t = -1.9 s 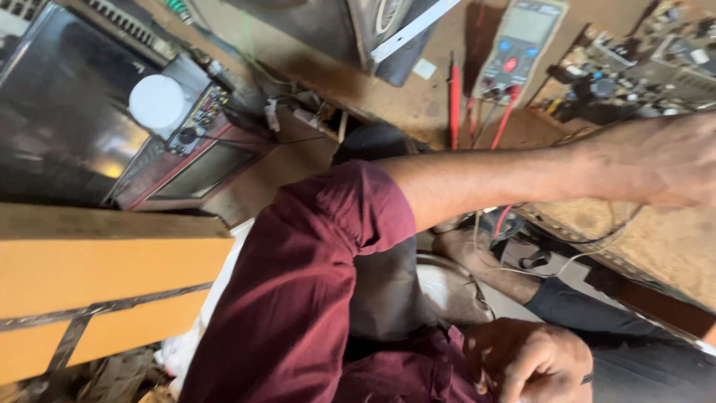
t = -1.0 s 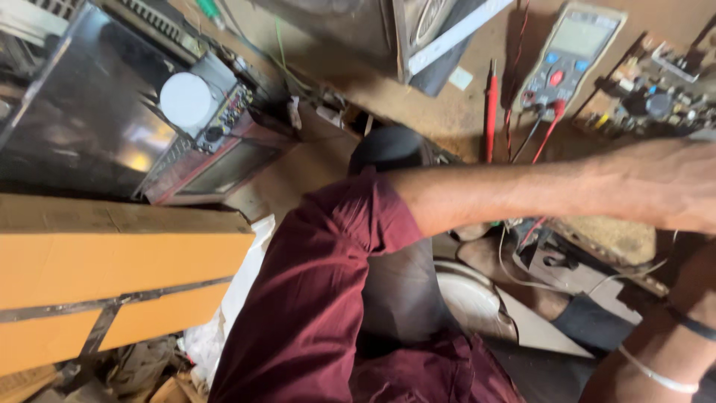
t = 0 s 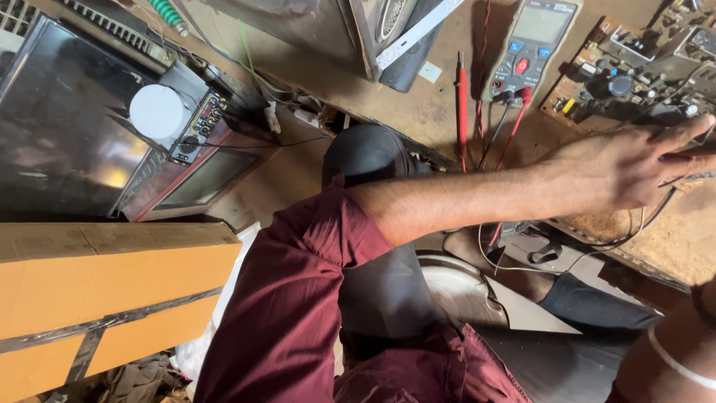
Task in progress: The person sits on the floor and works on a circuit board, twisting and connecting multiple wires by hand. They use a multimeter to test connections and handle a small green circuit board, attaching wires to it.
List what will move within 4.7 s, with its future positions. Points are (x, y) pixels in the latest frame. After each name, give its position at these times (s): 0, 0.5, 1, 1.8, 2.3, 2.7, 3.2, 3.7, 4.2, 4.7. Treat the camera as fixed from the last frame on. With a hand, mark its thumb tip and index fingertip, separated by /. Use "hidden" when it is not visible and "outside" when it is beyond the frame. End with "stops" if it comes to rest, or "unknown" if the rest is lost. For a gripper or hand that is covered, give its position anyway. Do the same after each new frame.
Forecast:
thick red cable: (688, 156) (671, 168) (677, 159) (643, 160) (656, 149) (670, 163) (678, 179) (669, 178) (659, 178) (638, 166)
thin red wire: (678, 179) (661, 196) (660, 183) (653, 182) (662, 160) (677, 177) (695, 200) (678, 197) (674, 194) (670, 195)
thin beige wire: (559, 272) (559, 272) (552, 273) (544, 274) (546, 266) (564, 274) (587, 285) (581, 284) (575, 282) (559, 275)
left hand: (619, 150)/(639, 159) (590, 173)/(620, 160) (607, 180)/(643, 148) (639, 214)/(621, 197) (589, 192)/(642, 152) (598, 201)/(630, 197) (608, 202)/(637, 203) (606, 204)/(626, 199) (597, 202)/(616, 197) (602, 205)/(622, 192)
right hand: (589, 171)/(595, 160) (533, 170)/(532, 160) (548, 177)/(549, 166) (687, 183)/(705, 165) (670, 188)/(685, 171) (707, 187)/outside outside (692, 213)/(696, 213) (678, 208)/(685, 207) (631, 190)/(632, 184)

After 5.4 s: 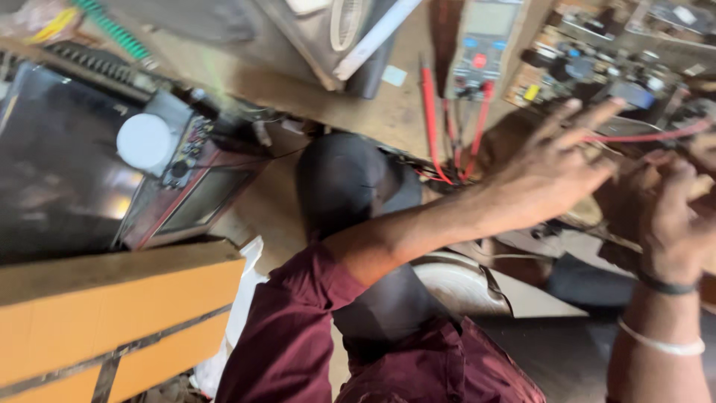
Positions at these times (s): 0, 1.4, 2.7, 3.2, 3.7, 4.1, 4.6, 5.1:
thick red cable: (643, 138) (661, 143) (656, 146) (628, 130) (607, 132) (597, 131) (598, 126) (609, 127)
thin red wire: (654, 159) (654, 167) (657, 165) (639, 149) (621, 165) (615, 165) hidden hidden
thin beige wire: (548, 259) (578, 256) (560, 259) (539, 252) stops
left hand: (594, 183)/(611, 163) (579, 175)/(601, 173) (583, 184)/(580, 178) (575, 169)/(572, 174) (574, 177)/(569, 176) (581, 185)/(575, 173) (578, 176)/(578, 167) (576, 183)/(574, 176)
right hand: (678, 174)/(673, 159) (689, 171)/(691, 172) (639, 196)/(643, 197) (638, 182)/(631, 169) (613, 166)/(608, 157) (603, 168)/(601, 160) (603, 176)/(603, 168) (601, 178)/(605, 173)

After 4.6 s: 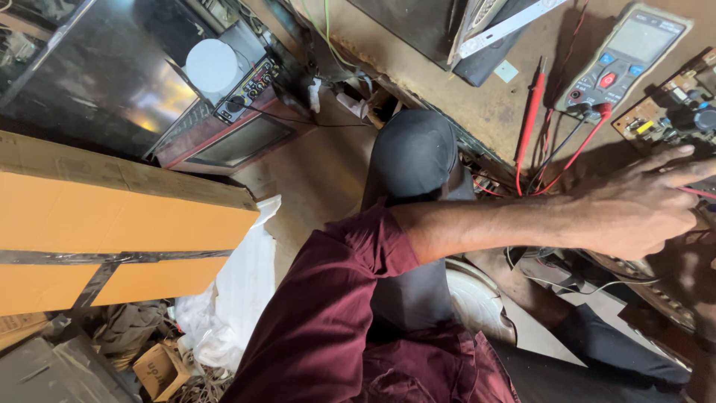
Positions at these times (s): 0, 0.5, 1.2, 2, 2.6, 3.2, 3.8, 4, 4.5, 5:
thick red cable: (700, 193) (714, 197) hidden hidden outside outside outside outside outside outside
thin beige wire: (590, 291) (592, 296) (680, 276) stops
left hand: (658, 236)/(661, 227) (655, 242)/(654, 235) (659, 247)/(693, 216) (653, 250)/(652, 244) (678, 249)/(712, 228) (670, 234)/(668, 216) (677, 234)/(680, 204) (682, 243)/(700, 216) (661, 242)/(678, 223) (680, 227)/(711, 173)
right hand: (672, 244)/(677, 236) (674, 245)/(684, 241) outside outside outside (566, 209)/(560, 169) (574, 212)/(569, 174) (598, 211)/(603, 172) (701, 245)/(708, 222) (628, 214)/(624, 198)

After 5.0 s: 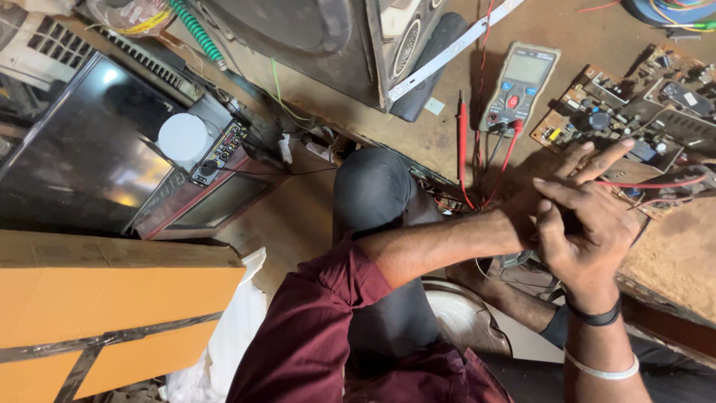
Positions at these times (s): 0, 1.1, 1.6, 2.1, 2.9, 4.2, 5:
thick red cable: (651, 186) (649, 191) (641, 187) (644, 183) (667, 197) (657, 205) (658, 207)
thin red wire: (658, 200) (646, 209) (637, 206) (642, 200) hidden (676, 216) (669, 218)
thin beige wire: (614, 246) (614, 246) (614, 246) (614, 246) hidden (589, 287) (580, 286)
left hand: (603, 203)/(616, 153) (597, 228)/(626, 188) (588, 222)/(601, 199) (577, 220)/(574, 207) (597, 217)/(637, 184) (597, 236)/(581, 227) (606, 239)/(604, 227)
right hand: (551, 200)/(544, 187) (504, 189)/(495, 162) (488, 194)/(476, 169) (490, 192)/(480, 166) (639, 240)/(671, 232) (693, 230)/(699, 231) (659, 234)/(668, 229)

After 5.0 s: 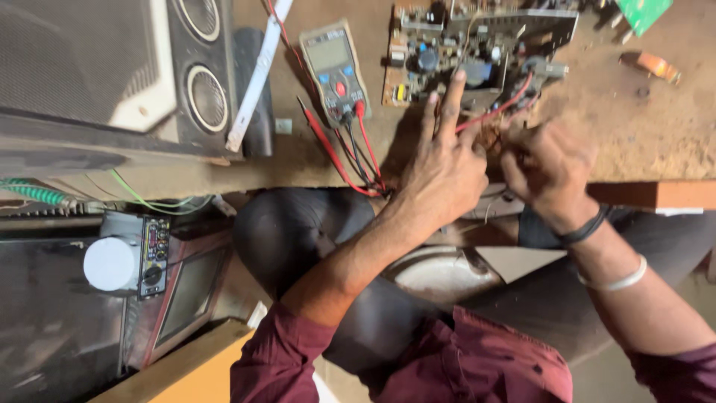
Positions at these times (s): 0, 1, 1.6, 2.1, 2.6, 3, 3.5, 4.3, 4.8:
thick red cable: (500, 110) (494, 107) (503, 106) (500, 101) (535, 77) (514, 88) (521, 87) stops
thin red wire: (515, 114) (502, 125) (505, 116) (498, 115) (532, 94) (533, 96) (525, 107) stops
thin beige wire: (484, 216) (482, 224) (487, 226) (484, 228) (484, 226) (487, 230) (484, 234) stops
left hand: (477, 164)/(473, 152) (478, 165)/(470, 168) (478, 150)/(463, 162) (485, 145)/(460, 152) (513, 118)/(518, 84) (496, 112)/(517, 89) (505, 116)/(503, 108) (497, 120)/(500, 114) (498, 120)/(500, 109)
right hand: (518, 131)/(518, 125) (523, 127)/(524, 128) (513, 115)/(524, 121) (532, 110)/(540, 116) (538, 111)/(547, 118) (544, 103)/(553, 111) (545, 107)/(555, 113) (536, 114)/(546, 123) (548, 111)/(553, 117)

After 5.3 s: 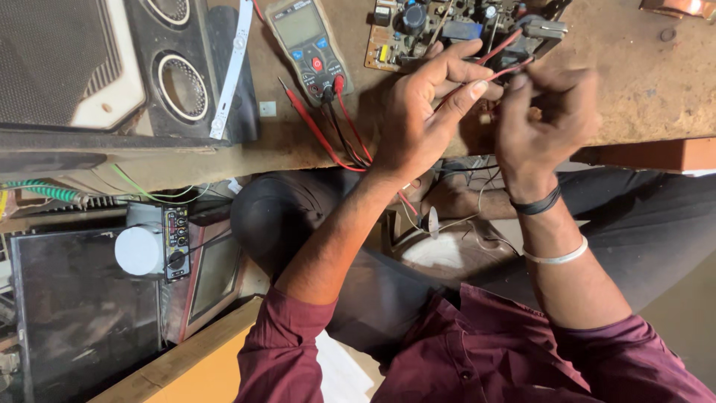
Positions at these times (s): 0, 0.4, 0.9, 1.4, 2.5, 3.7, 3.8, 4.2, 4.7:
thick red cable: (499, 48) (497, 57) (498, 57) (500, 57) (504, 60) (495, 72) (488, 76) (482, 82) (486, 75)
thin red wire: (509, 69) (505, 79) (507, 77) (506, 78) (498, 94) (504, 98) (501, 100) (496, 95) (498, 87)
left hand: (482, 84)/(486, 75) (479, 101)/(480, 92) (475, 103)/(487, 92) (474, 98)/(488, 88) (458, 123)/(499, 80) (480, 148)/(487, 119) (483, 143)/(480, 121) (468, 136)/(461, 132) (479, 138)/(480, 134)
right hand: (528, 75)/(541, 83) (521, 81)/(531, 83) (519, 80)/(531, 86) (508, 83)/(516, 87) (505, 99)/(509, 103) (513, 130)/(511, 128) (541, 105)/(543, 109) (538, 100)/(547, 105) (532, 87)/(543, 88)

